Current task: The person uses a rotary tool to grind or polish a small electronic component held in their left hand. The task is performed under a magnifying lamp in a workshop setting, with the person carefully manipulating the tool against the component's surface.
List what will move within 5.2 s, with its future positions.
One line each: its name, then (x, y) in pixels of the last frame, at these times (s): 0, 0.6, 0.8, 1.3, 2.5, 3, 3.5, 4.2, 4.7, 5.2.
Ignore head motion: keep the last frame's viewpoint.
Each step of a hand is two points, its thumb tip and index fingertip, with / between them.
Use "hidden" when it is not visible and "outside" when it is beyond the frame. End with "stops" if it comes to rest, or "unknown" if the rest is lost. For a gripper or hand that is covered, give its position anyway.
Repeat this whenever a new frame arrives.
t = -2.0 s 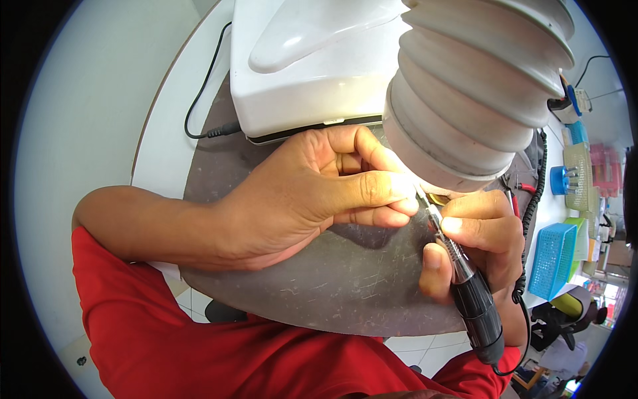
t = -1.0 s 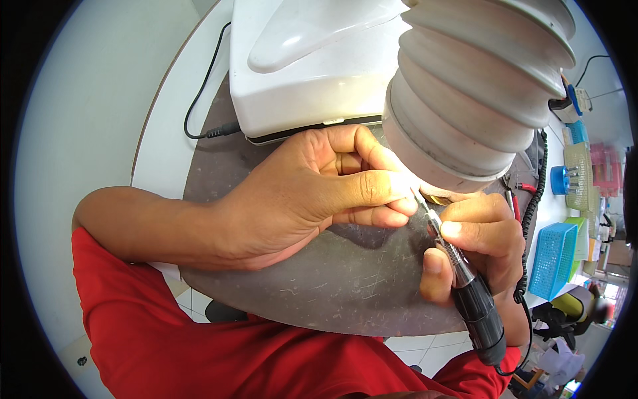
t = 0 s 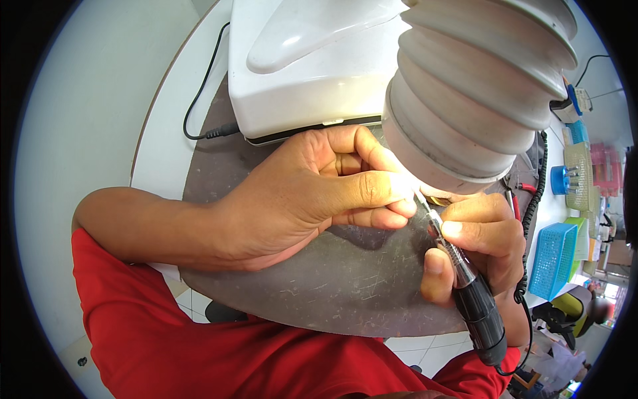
right hand: (424, 255)/(454, 225) (427, 251)/(453, 225) (423, 252)/(449, 223) (424, 253)/(449, 221) (425, 252)/(450, 223) (427, 250)/(451, 221) (426, 253)/(450, 225) (425, 252)/(448, 223) (426, 252)/(448, 219) (420, 268)/(448, 244)

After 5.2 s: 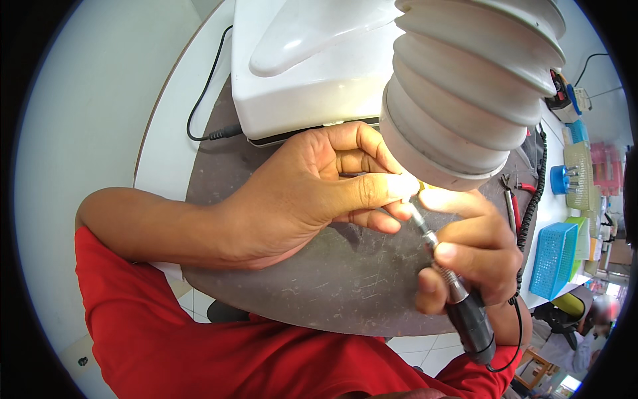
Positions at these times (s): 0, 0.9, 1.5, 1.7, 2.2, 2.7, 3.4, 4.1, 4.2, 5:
black and silver rotary handpiece: (457, 291) (469, 280) (460, 288) (464, 288) (471, 281) (470, 291) (455, 296) (456, 298) (456, 299) (470, 281)
left hand: (393, 192)/(398, 158) (404, 201)/(412, 169) (399, 205)/(408, 173) (400, 205)/(410, 177) (402, 197)/(408, 180) (405, 203)/(416, 179) (405, 194)/(420, 176) (403, 201)/(417, 179) (402, 200)/(416, 179) (405, 198)/(412, 181)
right hand: (418, 268)/(445, 244) (430, 255)/(458, 222) (421, 257)/(443, 225) (423, 254)/(448, 225) (431, 254)/(457, 226) (426, 254)/(451, 239) (416, 257)/(439, 247) (418, 266)/(441, 253) (418, 266)/(441, 255) (436, 247)/(456, 228)

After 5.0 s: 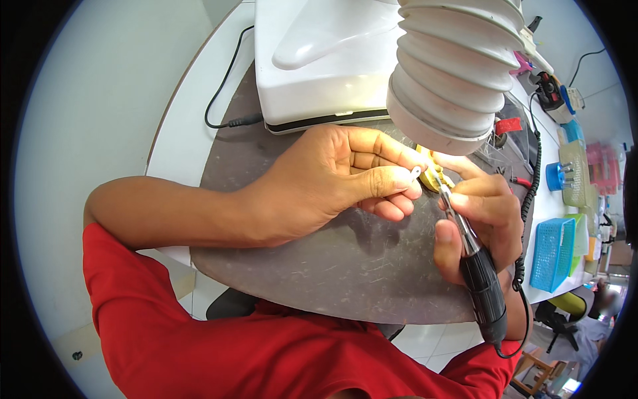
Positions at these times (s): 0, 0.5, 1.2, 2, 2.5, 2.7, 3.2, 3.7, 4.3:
right hand: (441, 226)/(459, 204) (431, 221)/(448, 201) (429, 217)/(448, 199) (432, 220)/(447, 200) (431, 219)/(447, 199) (432, 218)/(448, 199) (432, 217)/(449, 198) (436, 222)/(449, 198) (436, 222)/(446, 197)

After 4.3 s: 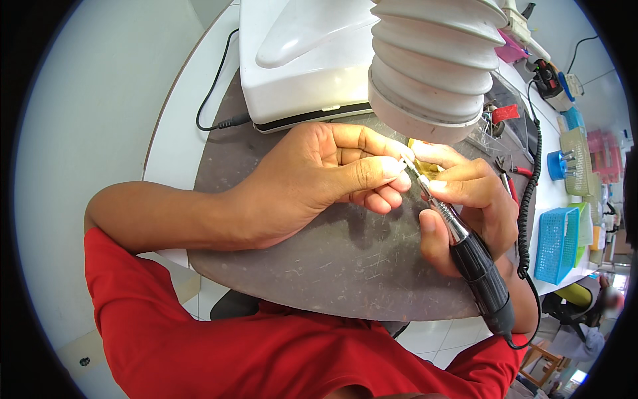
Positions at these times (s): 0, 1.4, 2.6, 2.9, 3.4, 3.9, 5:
left hand: (395, 168)/(405, 164) (394, 167)/(405, 163) (398, 168)/(409, 172) (397, 167)/(407, 168) (398, 167)/(405, 165) (398, 164)/(414, 168) (397, 167)/(416, 169)

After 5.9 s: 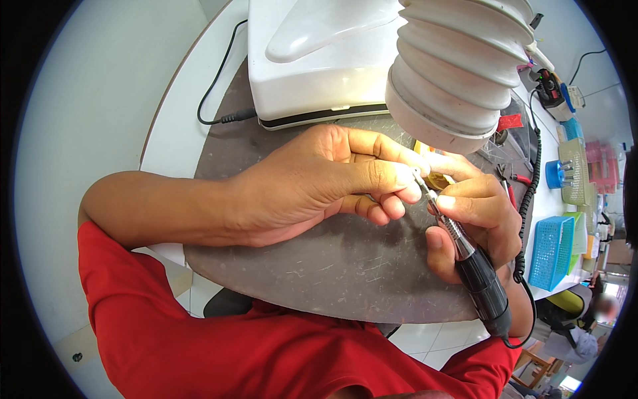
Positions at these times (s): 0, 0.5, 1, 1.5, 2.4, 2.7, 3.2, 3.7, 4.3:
black and silver rotary handpiece: (469, 256) (470, 253) (470, 250) (477, 250) (485, 261) (484, 259) (473, 243) (473, 245) (485, 255)
small white component: (415, 174) (412, 173) (414, 173) (415, 170) (414, 169) (417, 172) (415, 182) (423, 187) (408, 162)
left hand: (411, 174)/(422, 175) (409, 172)/(422, 176) (407, 172)/(423, 176) (409, 174)/(420, 168) (408, 179)/(420, 162) (407, 173)/(420, 169) (403, 183)/(416, 184) (413, 188)/(418, 182) (407, 169)/(413, 155)
right hand: (435, 225)/(447, 197) (435, 225)/(447, 196) (433, 223)/(447, 195) (441, 218)/(453, 189) (450, 237)/(466, 205) (450, 238)/(466, 206) (428, 195)/(452, 188) (425, 194)/(451, 190) (441, 220)/(454, 196)

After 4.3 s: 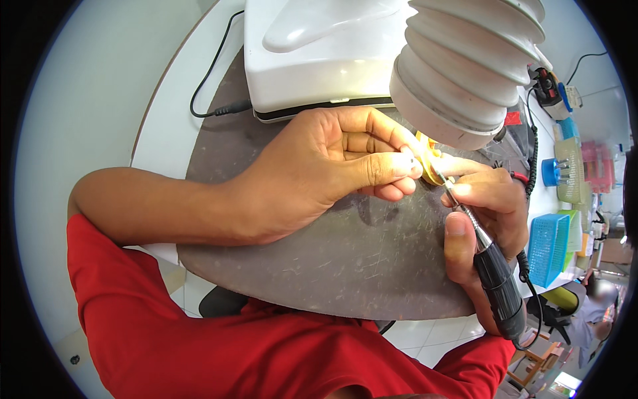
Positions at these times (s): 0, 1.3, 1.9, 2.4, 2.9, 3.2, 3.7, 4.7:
black and silver rotary handpiece: (486, 251) (478, 258) (480, 259) (474, 257) (476, 243) (472, 239) (492, 250) (479, 259)
small white component: (409, 156) (409, 162) (410, 160) (417, 179) (422, 187) (416, 179) (418, 175) (424, 168)
left hand: (408, 163)/(413, 149) (404, 181)/(410, 157) (412, 178)/(416, 148) (410, 190)/(417, 156) (409, 189)/(414, 170) (412, 185)/(418, 168) (414, 171)/(420, 151) (411, 171)/(418, 159)
right hand: (442, 215)/(456, 191) (433, 227)/(455, 205) (433, 234)/(462, 207) (430, 228)/(465, 197) (427, 194)/(452, 179) (419, 191)/(449, 173) (445, 210)/(457, 178) (433, 229)/(459, 208)

